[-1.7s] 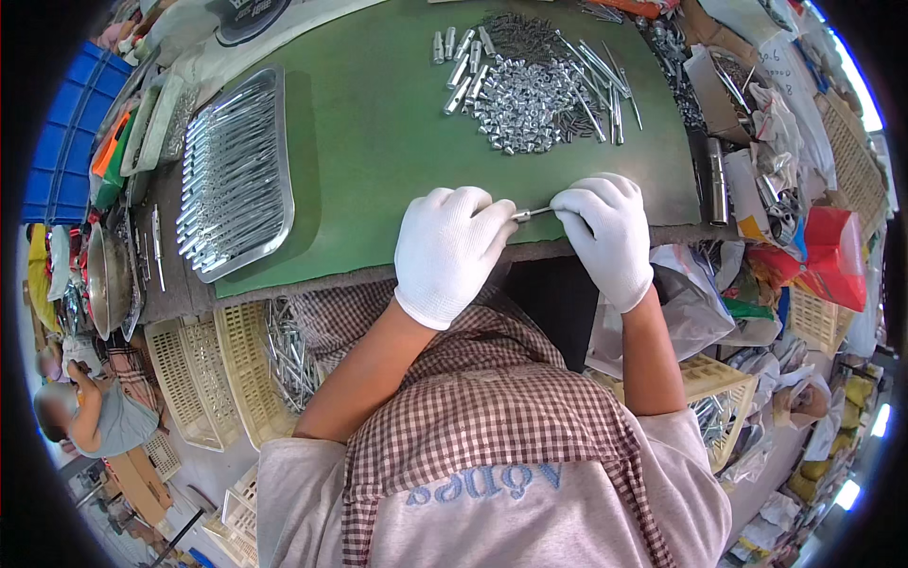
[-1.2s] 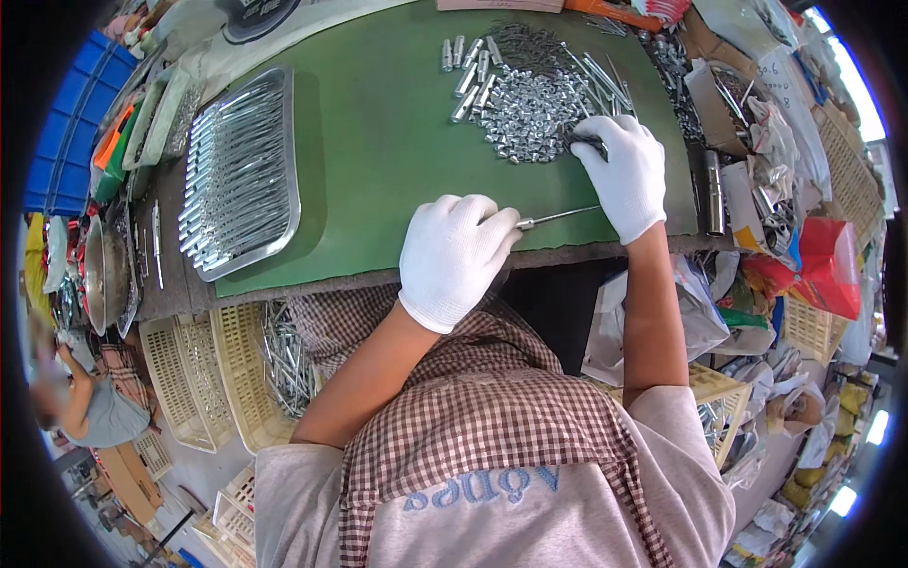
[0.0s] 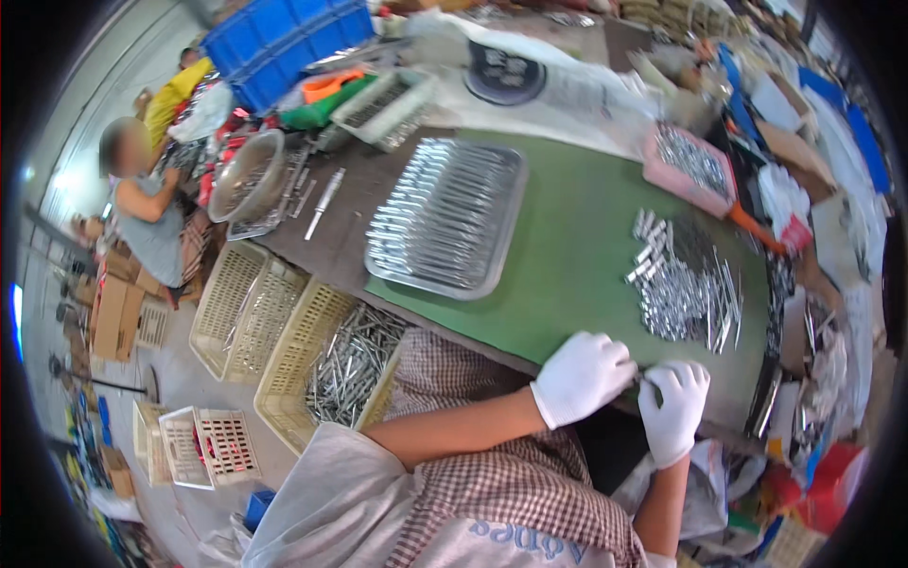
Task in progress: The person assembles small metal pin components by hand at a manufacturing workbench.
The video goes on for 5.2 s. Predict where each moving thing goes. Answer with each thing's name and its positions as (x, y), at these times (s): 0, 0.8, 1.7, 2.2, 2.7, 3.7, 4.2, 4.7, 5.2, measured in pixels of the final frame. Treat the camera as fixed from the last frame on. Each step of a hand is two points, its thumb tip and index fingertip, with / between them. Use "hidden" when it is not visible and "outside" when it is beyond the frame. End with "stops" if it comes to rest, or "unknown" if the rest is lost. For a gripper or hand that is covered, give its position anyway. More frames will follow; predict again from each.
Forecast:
small steel hammer: (768, 408) (768, 408) (769, 383) (654, 403) (778, 385) (767, 388) stops
thin metal rod: (641, 371) (642, 369) (658, 374) (665, 381) (667, 368) (450, 192) hidden hidden hidden
left hand: (625, 382)/(624, 373) (624, 376)/(626, 364) (618, 375)/(623, 365) (617, 380)/(620, 368) (627, 368)/(636, 353) (429, 194)/(432, 191) (611, 259)/(617, 248) (616, 266)/(620, 253) (626, 368)/(629, 359)
right hand: (646, 383)/(650, 379) (646, 379)/(647, 372) (756, 401)/(780, 382) (626, 428)/(659, 385) (760, 396)/(787, 377) (702, 364)/(707, 351) (696, 363)/(701, 353) (717, 304)/(721, 304) (693, 378)/(690, 369)

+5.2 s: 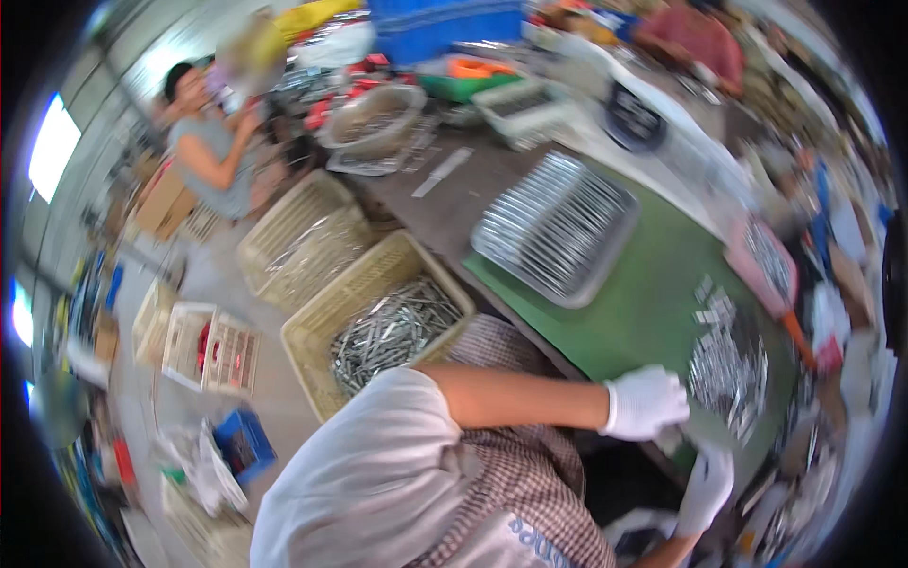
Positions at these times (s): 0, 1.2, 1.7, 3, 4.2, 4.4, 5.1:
small steel hammer: (761, 486) (761, 486) (761, 486) (761, 486) (727, 453) (694, 444) (769, 468)
right hand: (706, 453)/(706, 444) (686, 449)/(690, 442) (705, 430)/(709, 425) (677, 430)/(685, 413) (715, 473)/(756, 453) (651, 464)/(699, 436) (754, 483)/(778, 476)

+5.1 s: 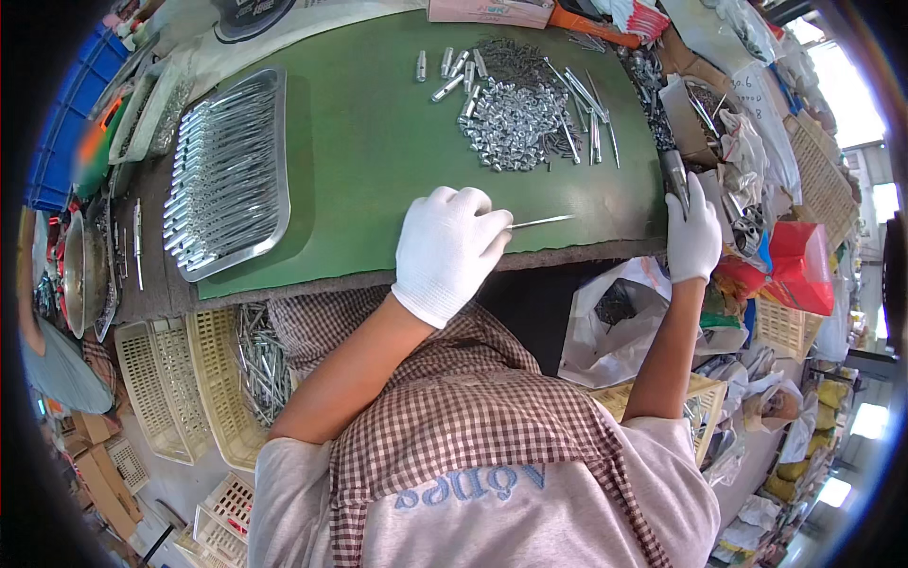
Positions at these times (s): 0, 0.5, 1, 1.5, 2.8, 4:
small steel hammer: (677, 182) (686, 201) stops
thin metal rod: (542, 222) (251, 128) (218, 144) hidden hidden hidden
thin metal rod: (611, 136) (611, 136) (584, 166) (554, 199) (527, 223) (512, 228)
silver metal sleeve: (447, 88) (447, 88) (447, 88) (444, 86) (495, 229) (491, 229)
left hand: (500, 237)/(499, 222) (241, 154)/(239, 143) (195, 161)/(203, 151) (426, 90)/(426, 84) (483, 237)/(482, 225) (483, 236)/(482, 222)
right hand: (670, 192)/(691, 169) (627, 138)/(635, 138) (649, 153)/(650, 147) (576, 209)/(572, 194) (546, 219)/(543, 215) (517, 235)/(517, 225)

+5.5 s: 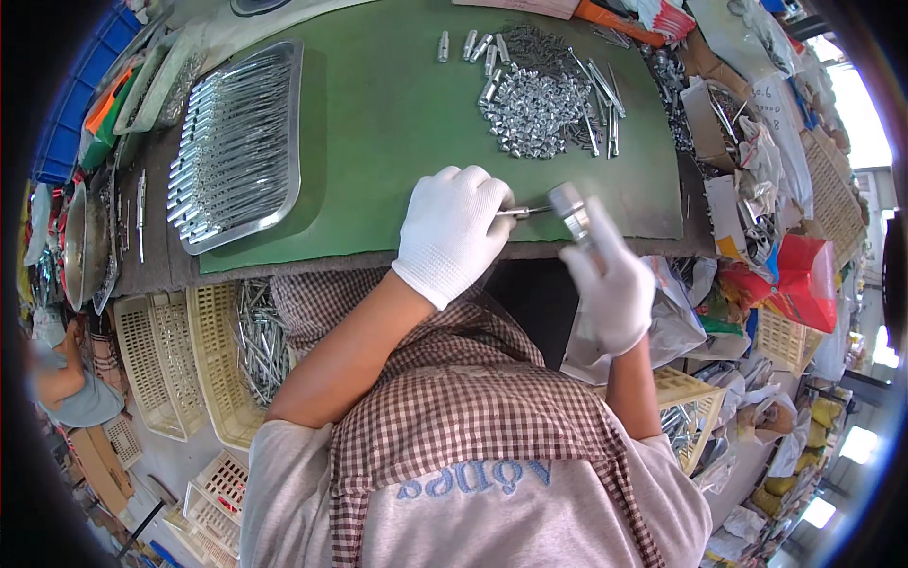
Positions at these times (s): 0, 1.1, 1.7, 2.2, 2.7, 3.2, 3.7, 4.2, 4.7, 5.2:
small steel hammer: (577, 226) (696, 193) stops
thin metal rod: (541, 210) (548, 215) (226, 127) hidden hidden hidden hidden hidden hidden hidden
thin metal rod: hidden (622, 97) (603, 159) (600, 154) (576, 179) (551, 208) (542, 203) (555, 203) (520, 209) (551, 202)
silver metal sleeve: (443, 47) (443, 47) (443, 47) (443, 47) (473, 117) (504, 203) (514, 208) stops
left hand: (506, 221)/(502, 211) (505, 210)/(503, 201) (192, 142)/(197, 132) (421, 50)/(415, 47) (443, 141)/(454, 138) (492, 211)/(493, 202) (498, 220)/(505, 203) stops
right hand: (573, 250)/(600, 197) (631, 119)/(635, 116) (616, 182)/(620, 176) (615, 185)/(619, 175) (598, 192)/(601, 183) (580, 215)/(580, 207) (573, 203)/(573, 195) (592, 152)/(590, 149) (530, 209)/(526, 204) (594, 197)/(603, 175)

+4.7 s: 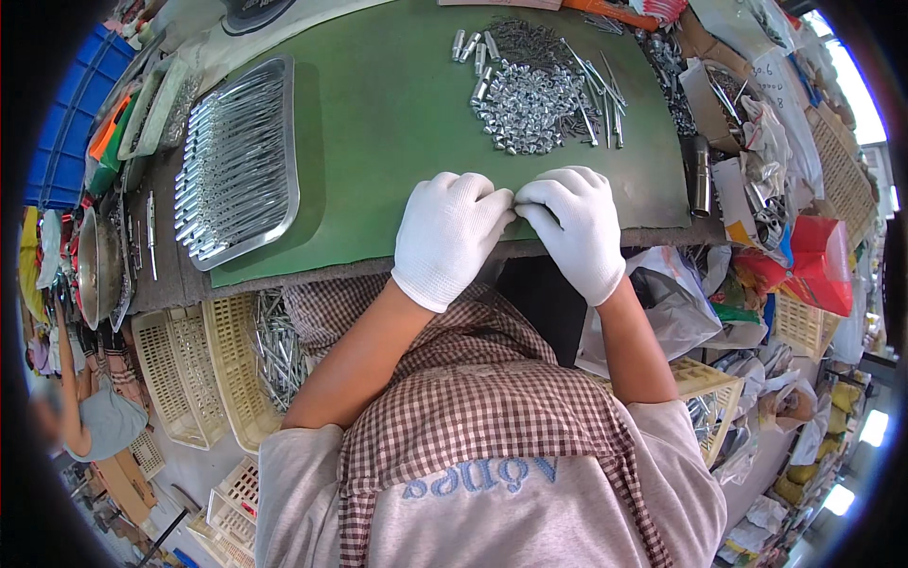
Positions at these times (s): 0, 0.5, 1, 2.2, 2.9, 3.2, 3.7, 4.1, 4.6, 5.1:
small steel hammer: (699, 176) (699, 176) (574, 221) (695, 170) stops
thin metal rod: (519, 206) (550, 197) (542, 198) (501, 178) (232, 126) hidden hidden hidden hidden hidden
thin metal rod: hidden hidden hidden (602, 75) (600, 114) (569, 185) (559, 187) (556, 204) (539, 204) (557, 201)
silver metal sleeve: hidden hidden hidden hidden (457, 45) (457, 45) (448, 44) (514, 210) stops
left hand: (504, 219)/(506, 199) (502, 218)/(504, 199) (505, 220)/(504, 203) (444, 187)/(443, 180) (197, 146)/(207, 135) (413, 60)/(415, 56) (448, 60)/(443, 51) (499, 217)/(506, 208) (498, 221)/(510, 200) (504, 221)/(512, 199)
right hand: (529, 206)/(525, 201) (593, 189)/(601, 166) (585, 247)/(598, 185) (614, 88)/(623, 88) (618, 135)/(616, 121) (593, 198)/(583, 179) (581, 202)/(573, 185) (574, 212)/(570, 203) (558, 204)/(556, 198) (589, 148)/(590, 144)

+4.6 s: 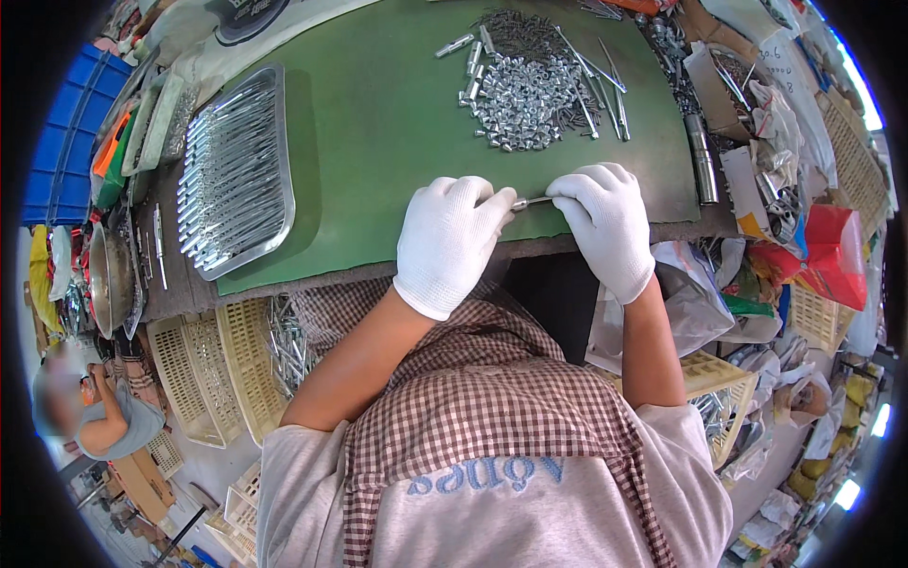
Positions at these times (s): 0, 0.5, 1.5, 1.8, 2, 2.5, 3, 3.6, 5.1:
small steel hammer: (701, 159) (701, 159) (701, 159) (677, 155) (559, 222) (564, 227) (681, 171) (677, 173) (690, 150)
thin metal rod: (541, 200) (559, 196) (555, 191) (560, 192) (568, 190) (570, 189) (557, 190) (531, 202) (562, 200)
left hand: (499, 219)/(510, 197) (505, 219)/(512, 196) (502, 218)/(507, 196) (507, 216)/(513, 191) (506, 217)/(511, 192) (507, 216)/(510, 193) (509, 213)/(510, 196) (499, 211)/(502, 197) (527, 211)/(522, 204)
right hand: (561, 199)/(559, 194) (593, 140)/(593, 136) (640, 171)/(649, 131) (661, 178)/(685, 136) (587, 255)/(582, 191) (561, 259)/(594, 188) (666, 194)/(697, 158) (543, 205)/(543, 199) (677, 150)/(695, 129)

